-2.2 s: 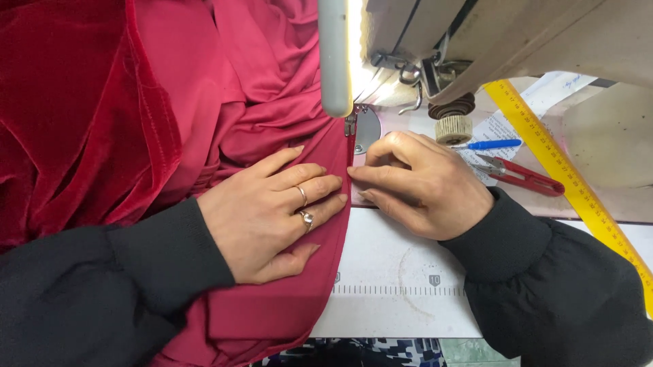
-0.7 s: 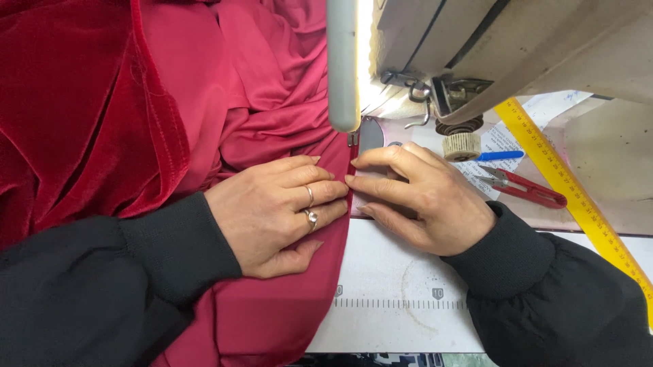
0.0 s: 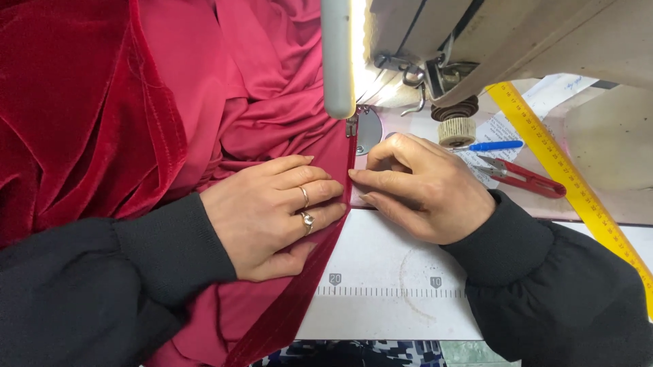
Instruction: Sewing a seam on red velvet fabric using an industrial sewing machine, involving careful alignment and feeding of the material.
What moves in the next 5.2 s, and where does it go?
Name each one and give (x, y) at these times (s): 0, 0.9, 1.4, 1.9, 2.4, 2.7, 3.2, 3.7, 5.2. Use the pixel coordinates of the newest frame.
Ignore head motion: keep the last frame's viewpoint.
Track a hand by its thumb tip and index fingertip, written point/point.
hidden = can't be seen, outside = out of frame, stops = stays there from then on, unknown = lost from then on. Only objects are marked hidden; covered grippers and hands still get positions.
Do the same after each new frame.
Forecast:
red velvet fabric: (191, 126) (193, 121) (196, 112) (192, 124) (193, 123) (193, 122) (197, 113) (192, 121) (195, 113)
left hand: (314, 238)/(348, 208) (308, 239)/(345, 206) (315, 210)/(344, 178) (321, 232)/(349, 208) (318, 228)/(349, 205) (311, 230)/(346, 204) (313, 208)/(342, 183) (318, 231)/(349, 204) (308, 214)/(337, 194)
right hand: (365, 192)/(351, 174) (363, 192)/(350, 176) (363, 181)/(352, 154) (367, 192)/(350, 175) (363, 194)/(347, 175) (363, 194)/(348, 177) (361, 185)/(347, 159) (367, 187)/(350, 166) (364, 189)/(350, 167)

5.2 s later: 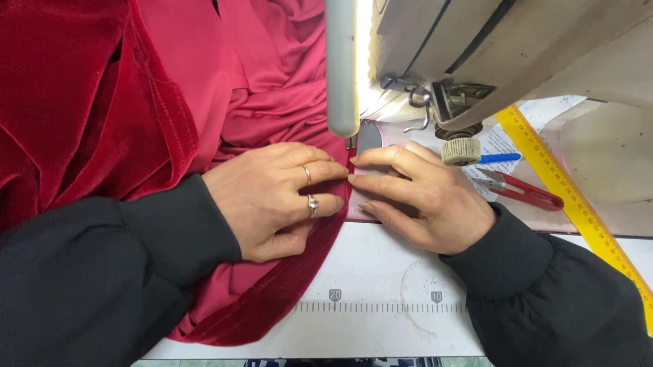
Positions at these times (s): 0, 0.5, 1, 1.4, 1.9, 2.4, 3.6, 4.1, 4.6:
red velvet fabric: (194, 124) (189, 119) (165, 154) (155, 162) (154, 113) (172, 104) (182, 112) stops
left hand: (308, 226)/(337, 206) (314, 203)/(346, 185) (300, 310)/(307, 301) (298, 322)/(315, 261) (322, 229)/(339, 193) (314, 227)/(347, 198) (299, 233)/(352, 192) (296, 235)/(351, 196) (293, 241)/(356, 195)
right hand: (364, 201)/(350, 179) (366, 191)/(354, 165) (359, 233)/(335, 208) (355, 274)/(336, 261) (349, 274)/(332, 259) (375, 197)/(359, 184) (375, 193)/(361, 184) (368, 212)/(354, 204) (367, 218)/(350, 207)

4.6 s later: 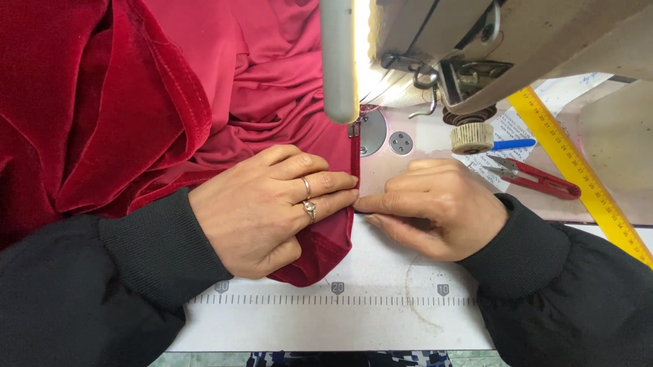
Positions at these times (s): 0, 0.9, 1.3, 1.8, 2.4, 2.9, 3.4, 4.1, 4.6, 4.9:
red velvet fabric: (175, 109) (173, 107) (170, 103) (173, 102) (172, 95) (171, 105) (174, 110) stops
left hand: (294, 241)/(359, 193) (292, 239)/(358, 195) (297, 219)/(357, 174) (303, 219)/(352, 181) (302, 205)/(355, 166) (332, 241)/(338, 222) (314, 250)/(329, 227) (313, 247)/(325, 229) (333, 237)/(328, 214) (321, 231)/(341, 188)
right hand: (372, 217)/(354, 205) (374, 180)/(351, 162) (375, 180)/(355, 153) (370, 190)/(352, 178) (373, 185)/(353, 166) (379, 182)/(358, 165) (383, 181)/(362, 173) (376, 197)/(348, 188) (371, 207)/(349, 194) (371, 207)/(348, 195)

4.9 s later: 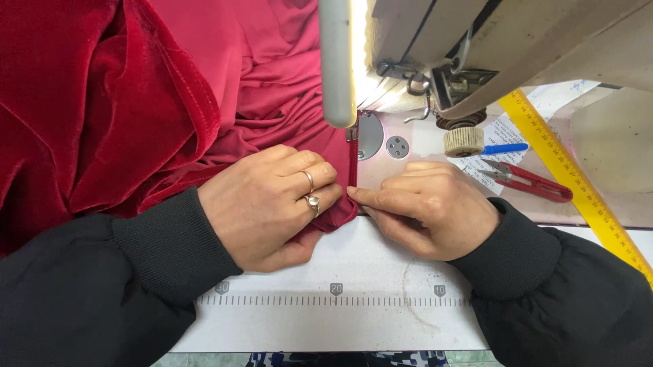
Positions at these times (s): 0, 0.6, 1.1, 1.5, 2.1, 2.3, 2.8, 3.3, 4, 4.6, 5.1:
red velvet fabric: (179, 114) (178, 113) (179, 105) (175, 97) (155, 105) (154, 105) (163, 115) (165, 127) (171, 132) (174, 124) (176, 122)
left hand: (320, 230)/(340, 189) (312, 230)/(353, 176) (312, 217)/(354, 168) (323, 204)/(351, 146) (296, 187)/(303, 162) (288, 189)/(288, 190) (338, 266)/(355, 213) (318, 236)/(313, 235) (329, 253)/(320, 226) (323, 252)/(350, 207) (324, 252)/(351, 211)
right hand: (369, 207)/(347, 195) (368, 206)/(349, 196) (369, 199)/(350, 187) (370, 182)/(351, 161) (373, 184)/(352, 161) (374, 185)/(353, 160) (367, 223)/(359, 213) (365, 219)/(360, 218) (364, 239)/(352, 231) (374, 215)/(354, 201) (371, 217)/(352, 204)

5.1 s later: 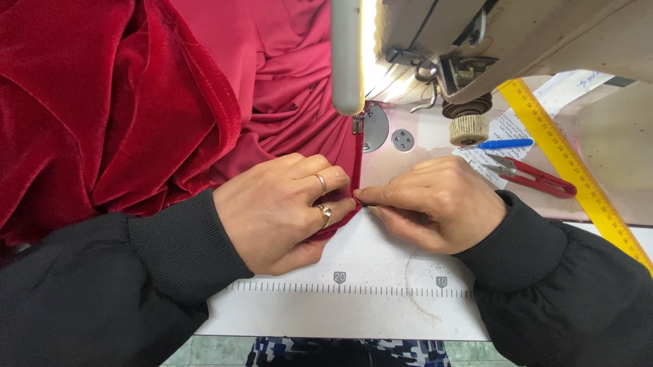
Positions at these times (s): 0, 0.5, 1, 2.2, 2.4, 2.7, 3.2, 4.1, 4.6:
red velvet fabric: (187, 111) (190, 112) (190, 110) (191, 111) (191, 112) (190, 111) (188, 104) (189, 100) (191, 98)
left hand: (329, 242)/(356, 202) (328, 235)/(351, 184) (327, 239)/(355, 189) (324, 240)/(356, 191) (324, 241)/(356, 193) (323, 238)/(355, 192) (316, 238)/(361, 195) (321, 210)/(361, 170) (320, 202)/(358, 167)
right hand: (376, 208)/(357, 196) (376, 208)/(358, 197) (388, 188)/(376, 194) (386, 178)/(361, 160) (385, 188)/(360, 184) (384, 193)/(360, 188) (382, 183)/(366, 181) (379, 178)/(360, 152) (380, 183)/(358, 165)

